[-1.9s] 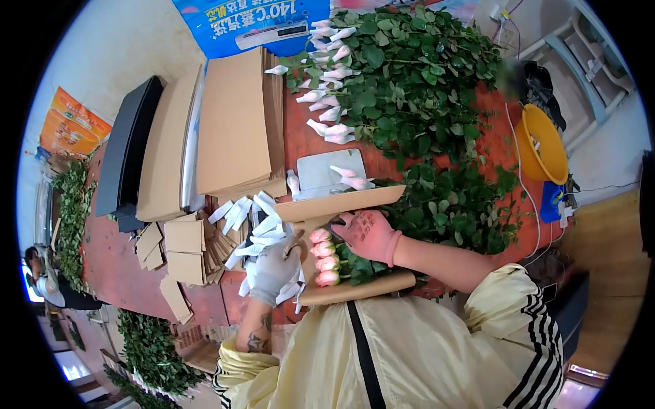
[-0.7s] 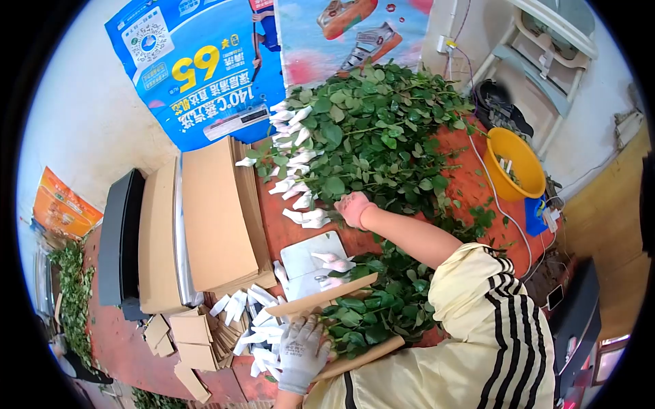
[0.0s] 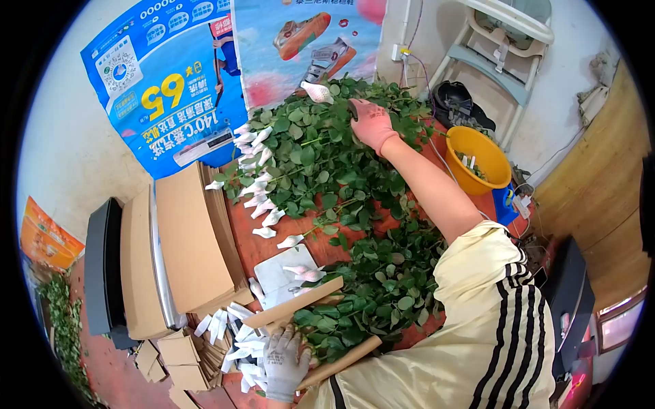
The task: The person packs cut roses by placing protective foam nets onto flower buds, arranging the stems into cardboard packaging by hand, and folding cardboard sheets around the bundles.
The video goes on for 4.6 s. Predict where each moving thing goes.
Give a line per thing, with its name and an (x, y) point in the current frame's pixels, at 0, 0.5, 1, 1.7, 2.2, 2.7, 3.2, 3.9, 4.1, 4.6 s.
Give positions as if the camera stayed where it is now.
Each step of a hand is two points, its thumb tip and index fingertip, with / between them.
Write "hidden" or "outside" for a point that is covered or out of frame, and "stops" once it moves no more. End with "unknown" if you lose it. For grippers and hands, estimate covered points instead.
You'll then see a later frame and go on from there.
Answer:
pink rose with leafy stem: (343, 222) (343, 222) (332, 220) (267, 228) (215, 260) (203, 275) (171, 282) (260, 297) (257, 301) (259, 312)
white foam bud net: (291, 241) (291, 241) (283, 245) (252, 139) (174, 189) (99, 270) (103, 353) (243, 301) (250, 324) (254, 343)
leafy rose with white netted bud: (366, 115) (325, 125) stops
left hand: (308, 351)/(298, 335) (307, 349)/(296, 334) (307, 349)/(298, 333) (271, 270)/(213, 232) (218, 264)/(221, 256) (184, 270)/(188, 264) (122, 319)/(123, 310) (273, 316)/(251, 287) (246, 351)/(222, 340) (246, 384)/(233, 388)
right hand: (353, 117)/(351, 103) (316, 179)/(313, 172) (341, 214)/(333, 210) (302, 227)/(291, 220) (269, 272)/(257, 236) (255, 271)/(244, 245) (361, 172)/(373, 142) (277, 305)/(257, 287) (275, 312)/(253, 302) (280, 324)/(261, 317)

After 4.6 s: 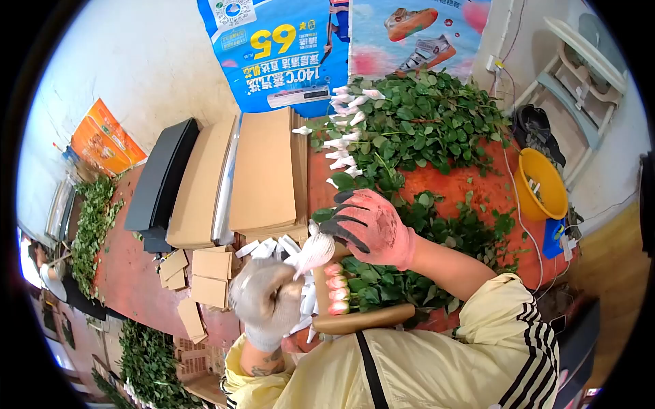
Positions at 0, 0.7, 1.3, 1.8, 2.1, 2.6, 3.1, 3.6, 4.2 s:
pink rose with leafy stem: (333, 223) (424, 172) (382, 264) (378, 261) (379, 261) (378, 259) (381, 259) (375, 259) (375, 259)
white foam bud net: (314, 253) (267, 252) hidden hidden hidden hidden hidden hidden hidden
left hand: (301, 274)/(287, 273) (273, 265)/(261, 247) (359, 302)/(345, 277) (357, 303)/(345, 278) (356, 305)/(346, 282) (357, 305)/(346, 283) (330, 291)/(331, 276) (332, 283)/(334, 277) (323, 281)/(330, 276)
right hand: (346, 241)/(334, 226) (456, 178)/(477, 148) (362, 268)/(359, 261) (349, 273)/(350, 257) (349, 268)/(344, 261) (349, 268)/(339, 254) (360, 273)/(352, 256) (357, 293)/(362, 285) (355, 290)/(356, 282)

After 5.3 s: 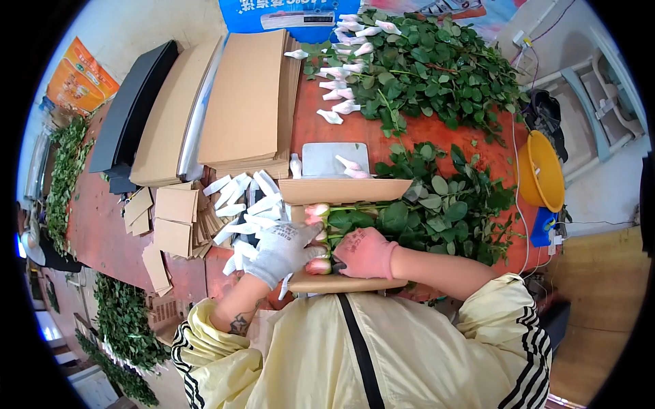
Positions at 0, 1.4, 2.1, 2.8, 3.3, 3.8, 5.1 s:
large brown cardboard sheet: hidden hidden (339, 273) (335, 240) stops
small brown cardboard piece: (176, 204) (176, 204) (176, 204) (176, 204) (182, 207) (235, 235) (334, 235)
left hand: (322, 252)/(319, 228) (277, 295)/(274, 281) (275, 268)/(276, 259) (292, 222)/(278, 197) (202, 244)/(179, 219) (203, 267)/(190, 249) (293, 222)/(286, 229)
right hand: (342, 269)/(349, 258) (378, 244)/(375, 224) (385, 290)/(377, 257) (328, 246)/(322, 220) (327, 246)/(323, 220) (329, 251)/(323, 215) (345, 231)/(359, 217)

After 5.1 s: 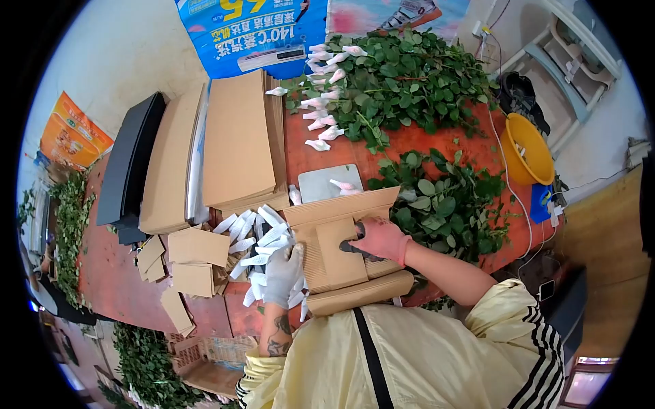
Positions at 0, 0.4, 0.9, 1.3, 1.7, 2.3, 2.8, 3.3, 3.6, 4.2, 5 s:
small brown cardboard piece: (341, 252) (339, 252) (338, 252) (337, 251) (337, 253) (334, 253) (334, 254) (326, 247) (334, 252) stops
leafy rose with pink netted bud: hidden hidden hidden hidden hidden hidden hidden (397, 126) (389, 126) (448, 114) (408, 197)
left hand: (301, 245)/(296, 254) (307, 261)/(300, 274) (351, 304)/(335, 272) (351, 301)/(335, 274) (351, 299)/(331, 269) (350, 295)/(332, 262) (353, 294)/(335, 260) (352, 296)/(340, 260) (354, 292)/(342, 258) (357, 292)/(343, 259) (351, 287)/(343, 255)
right hand: (349, 245)/(360, 231) (348, 244)/(364, 234) (348, 242)/(362, 232) (347, 241)/(360, 235) (349, 240)/(361, 245) (350, 239)/(357, 248) (345, 251)/(344, 238) (360, 259)/(346, 245) (369, 128)/(375, 126) (450, 106)/(450, 107) (384, 97)/(382, 94)

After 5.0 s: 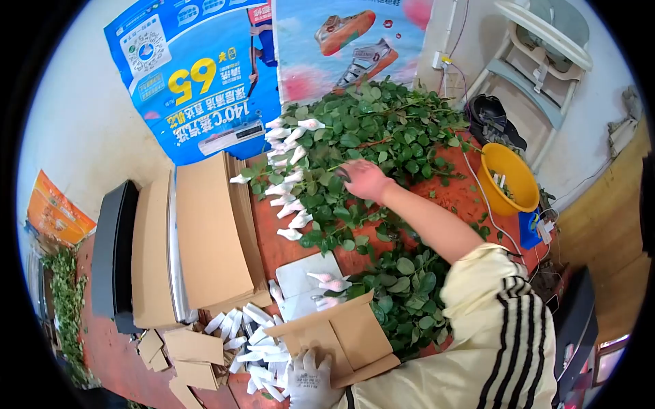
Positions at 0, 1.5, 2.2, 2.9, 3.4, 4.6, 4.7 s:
leafy rose with white netted bud: (362, 130) (565, 271) hidden hidden hidden hidden hidden
leafy rose with white netted bud: hidden hidden hidden (350, 187) (353, 198) (485, 59) (418, 42)
right hand: (347, 181)/(344, 176) (586, 225)/(585, 223) (326, 189)/(324, 175) (336, 182)/(333, 173) (341, 206)/(333, 194) (484, 56)/(490, 24) (428, 53)/(423, 24)

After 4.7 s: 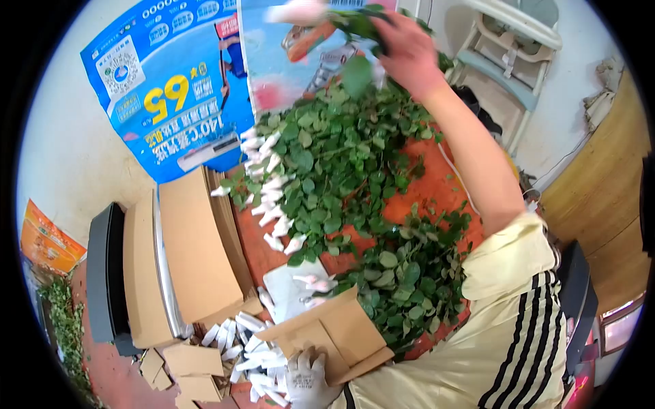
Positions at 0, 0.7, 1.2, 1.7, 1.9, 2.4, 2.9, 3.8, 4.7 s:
leafy rose with white netted bud: (374, 41) (325, 248) stops
leafy rose with pale netted bud: (330, 211) (331, 213) (402, 138) (412, 111) (497, 85) (523, 108) (472, 72) (316, 104) (316, 104)
leafy rose with pale netted bud: (339, 230) (338, 220) (390, 158) (344, 228) stops
left hand: (341, 378)/(323, 352) (337, 374)/(322, 349) (344, 382)/(324, 356) (343, 383)/(324, 358) (344, 385)/(324, 359) (343, 385)/(325, 358) (342, 383)/(322, 357) (318, 362)/(318, 348) (316, 365)/(316, 351)
right hand: (385, 51)/(378, 24) (313, 219)/(305, 212) (379, 136)/(374, 117) (414, 93)/(415, 79) (529, 66)/(529, 65) (568, 86)/(565, 77) (482, 38)/(489, 11) (301, 183)/(295, 166) (305, 177)/(298, 171)

